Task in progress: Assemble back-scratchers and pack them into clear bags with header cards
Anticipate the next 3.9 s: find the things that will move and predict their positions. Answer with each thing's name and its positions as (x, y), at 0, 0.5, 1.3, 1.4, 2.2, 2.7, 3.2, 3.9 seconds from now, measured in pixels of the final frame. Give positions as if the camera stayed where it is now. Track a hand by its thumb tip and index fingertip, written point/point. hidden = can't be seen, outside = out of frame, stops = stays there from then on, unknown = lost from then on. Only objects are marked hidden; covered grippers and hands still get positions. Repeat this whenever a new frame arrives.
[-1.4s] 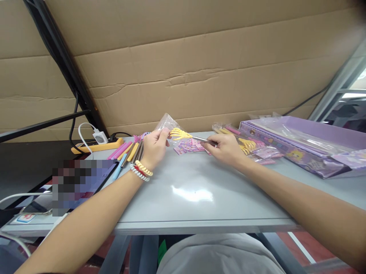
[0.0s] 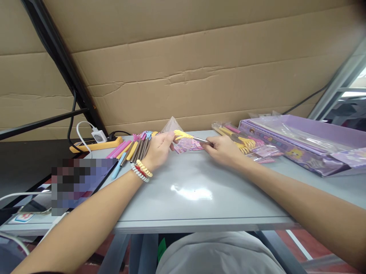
clear plastic bag: (172, 126) (172, 129) (167, 125) (167, 125) (167, 127) (167, 127) (167, 128) (156, 145)
left hand: (174, 131)/(178, 145) (177, 132)/(180, 145) (168, 129)/(169, 140) (168, 129)/(169, 141) (173, 132)/(173, 146) (174, 133)/(174, 146) (175, 133)/(178, 147) (159, 163)/(147, 162)

